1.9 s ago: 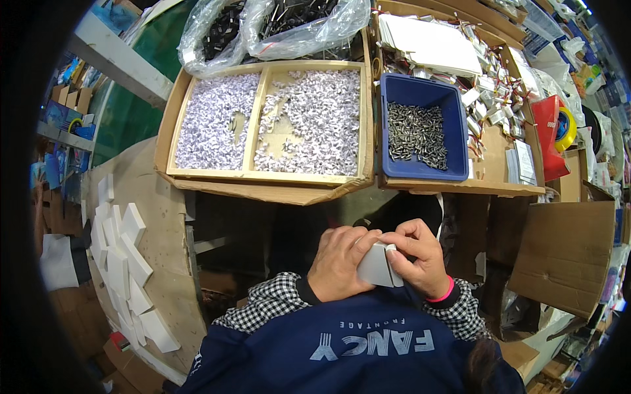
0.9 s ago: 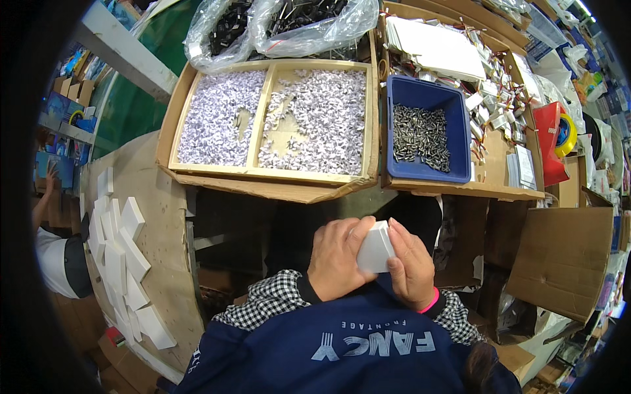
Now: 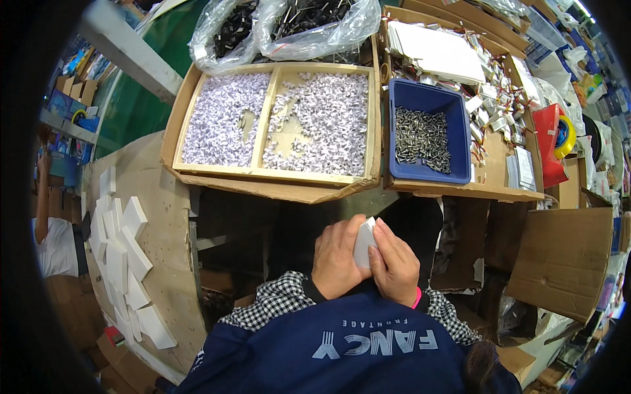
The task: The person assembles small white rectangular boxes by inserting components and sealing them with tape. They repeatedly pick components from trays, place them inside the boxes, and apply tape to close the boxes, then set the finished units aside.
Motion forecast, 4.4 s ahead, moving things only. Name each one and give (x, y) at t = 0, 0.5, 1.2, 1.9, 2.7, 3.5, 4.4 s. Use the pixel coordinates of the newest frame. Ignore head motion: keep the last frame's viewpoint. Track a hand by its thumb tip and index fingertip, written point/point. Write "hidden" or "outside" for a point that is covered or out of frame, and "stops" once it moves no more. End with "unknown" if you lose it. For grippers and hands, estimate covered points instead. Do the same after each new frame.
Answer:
small white cardboard box: (365, 245) (368, 242) (402, 266) (403, 260) (394, 259) (389, 260) (370, 243)
strip of clear tape: hidden hidden hidden hidden (562, 172) (546, 178) (387, 217)
left hand: (374, 252)/(364, 215) (381, 251)/(368, 210) (382, 256)/(403, 238) (390, 242)/(409, 231) (383, 243)/(397, 229) (377, 247)/(390, 223) (365, 275)/(376, 222)
right hand: (371, 247)/(376, 227) (373, 243)/(378, 220) (422, 266)/(415, 252) (551, 191)/(552, 187) (569, 175)/(563, 175) (549, 183)/(544, 179) (394, 243)/(392, 208)

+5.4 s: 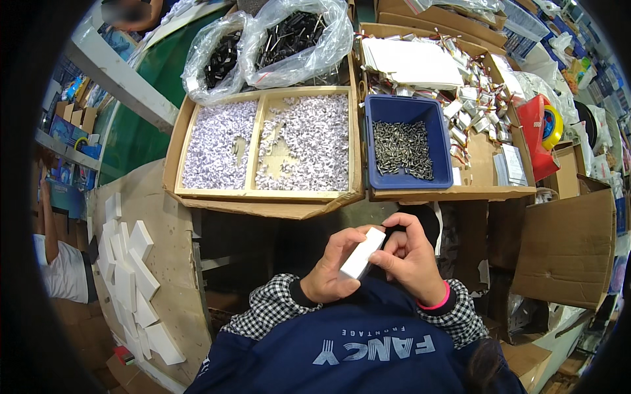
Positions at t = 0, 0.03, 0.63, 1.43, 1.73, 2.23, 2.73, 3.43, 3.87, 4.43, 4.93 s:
small white cardboard box: (362, 255) (364, 256) (360, 281) (351, 288) (368, 272) (373, 264) (374, 265) (371, 267) stops
folded instruction leaflet: hidden hidden hidden (523, 166) (523, 166) (513, 167) (506, 150) (485, 154) (498, 136) (520, 135) (508, 127)
left hand: (358, 290)/(365, 233) (357, 291)/(366, 233) (350, 291)/(369, 248) (374, 329)/(364, 254) (367, 318)/(383, 245) (376, 304)/(384, 241) (376, 303)/(386, 242) (374, 305)/(382, 245) (374, 306)/(382, 249) (370, 306)/(378, 248) (370, 300)/(378, 244)
right hand: (371, 258)/(383, 229) (370, 258)/(385, 229) (371, 277)/(360, 258) (395, 260)/(383, 244) (512, 162)/(505, 152) (510, 166)/(511, 156) (508, 136)/(512, 131) (476, 157)/(471, 143) (485, 122)/(484, 120) (500, 121)/(496, 111) (499, 132)/(495, 125)

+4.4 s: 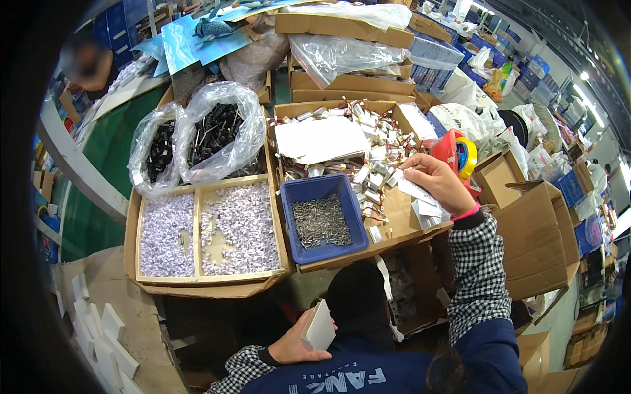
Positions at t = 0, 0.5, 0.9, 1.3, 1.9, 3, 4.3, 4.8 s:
small white cardboard box: (318, 327) (317, 323) (316, 324) (308, 322) (309, 312) (291, 308) (277, 324) (256, 327)
folded instruction leaflet: (414, 190) (410, 181) (405, 181) (401, 181) (317, 312) (259, 315) hidden hidden
small silver battery with wires: hidden hidden (384, 167) (399, 178) (315, 304) hidden hidden hidden
left hand: (330, 358)/(324, 308) (328, 353)/(323, 305) (327, 354)/(321, 303) (328, 353)/(313, 301) (321, 328)/(290, 290) (307, 323)/(267, 293) (288, 355)/(267, 300) (273, 361)/(246, 301)
right hand: (407, 173)/(403, 165) (412, 180)/(408, 175) (401, 176)/(386, 169) (412, 180)/(408, 173) (338, 299)/(333, 285) (293, 308)/(282, 290) (214, 132)/(221, 130) (164, 133)/(175, 126)

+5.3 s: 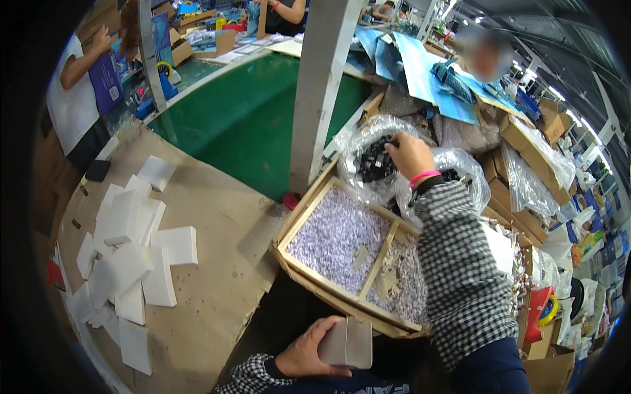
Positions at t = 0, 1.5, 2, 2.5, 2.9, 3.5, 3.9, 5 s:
small white cardboard box: (346, 344) (372, 348) (385, 337) (363, 341) (355, 338) (353, 332) (374, 345) (403, 354)
tiny lilac plastic part: hidden hidden hidden hidden (353, 253) (373, 261) hidden hidden
left hand: (352, 373)/(342, 318) (377, 380)/(361, 325) (385, 365)/(367, 315) (371, 371)/(352, 320) (364, 368)/(343, 319) (360, 357)/(335, 314) (379, 363)/(366, 323) (399, 378)/(397, 335)
right hand: (387, 148)/(393, 148) (418, 288)/(416, 283) (404, 263)/(406, 262) (384, 253)/(381, 247) (359, 256)/(356, 252) (380, 267)/(378, 262) (400, 350)/(396, 341) (465, 312)/(464, 307)

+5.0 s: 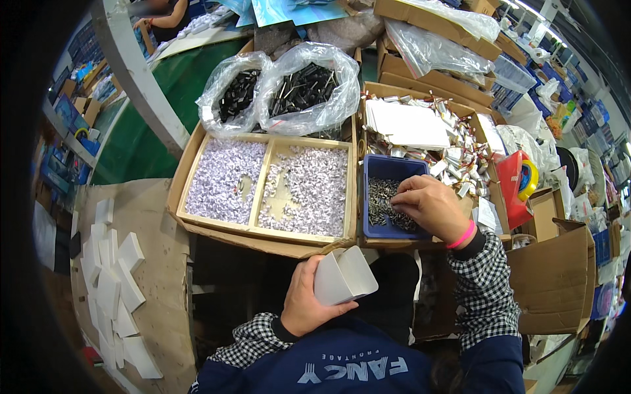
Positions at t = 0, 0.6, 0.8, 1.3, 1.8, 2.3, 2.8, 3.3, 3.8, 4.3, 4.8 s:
small white cardboard box: (343, 277) (347, 276) (343, 273) (342, 290) (330, 327) (326, 325) (332, 337) (339, 339) (334, 339) (329, 338) (326, 338)
left hand: (354, 307)/(325, 256) (357, 299)/(327, 251) (361, 301)/(320, 245) (353, 320)/(326, 269) (308, 315)/(324, 301) (312, 315)/(341, 303) (321, 330)/(352, 314) (322, 343)/(358, 327) (320, 339)/(357, 327) (318, 333)/(356, 329) (313, 329)/(351, 322)
right hand: (398, 208)/(396, 202) (376, 277)/(372, 257) (363, 289)/(374, 258) (363, 290)/(353, 280) (345, 303)/(334, 298) (343, 307)/(340, 307) (350, 324)/(336, 320) (351, 343)/(339, 327) (344, 339)/(335, 330) (342, 331)/(336, 323) (340, 336)/(332, 325)

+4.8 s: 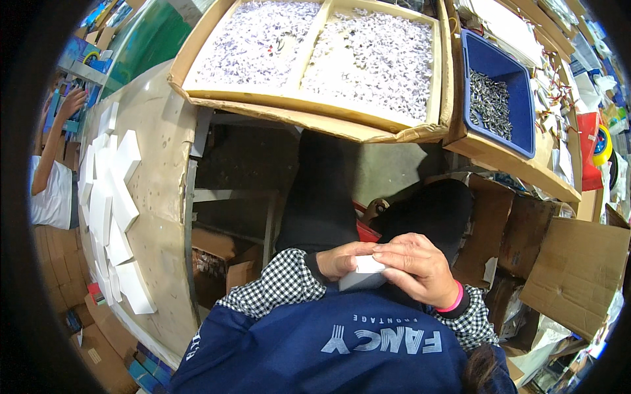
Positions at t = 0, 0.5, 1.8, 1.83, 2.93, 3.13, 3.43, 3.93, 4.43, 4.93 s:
small white cardboard box: (364, 272) (372, 266) (366, 272) (368, 270) (363, 252) (363, 253) (362, 251) (363, 250) (363, 251) (362, 241)
strip of clear tape: hidden hidden hidden hidden (599, 167) (598, 173) (593, 180) (589, 184) (585, 181) hidden
left hand: (351, 259)/(395, 253) (368, 265)/(376, 248) (361, 271)/(367, 261) (361, 269)/(365, 259) (354, 238)/(357, 229) (354, 238)/(357, 228) (355, 243)/(357, 223) (358, 247)/(359, 222) (358, 250)/(358, 223) (360, 240)/(356, 217)
right hand: (383, 272)/(377, 255) (396, 265)/(395, 243) (380, 272)/(379, 262) (383, 271)/(379, 260) (603, 174)/(600, 170) (602, 181)/(597, 180) (595, 188)/(590, 184) (592, 192)/(587, 185) (585, 185)/(582, 179) (564, 216)/(561, 210)

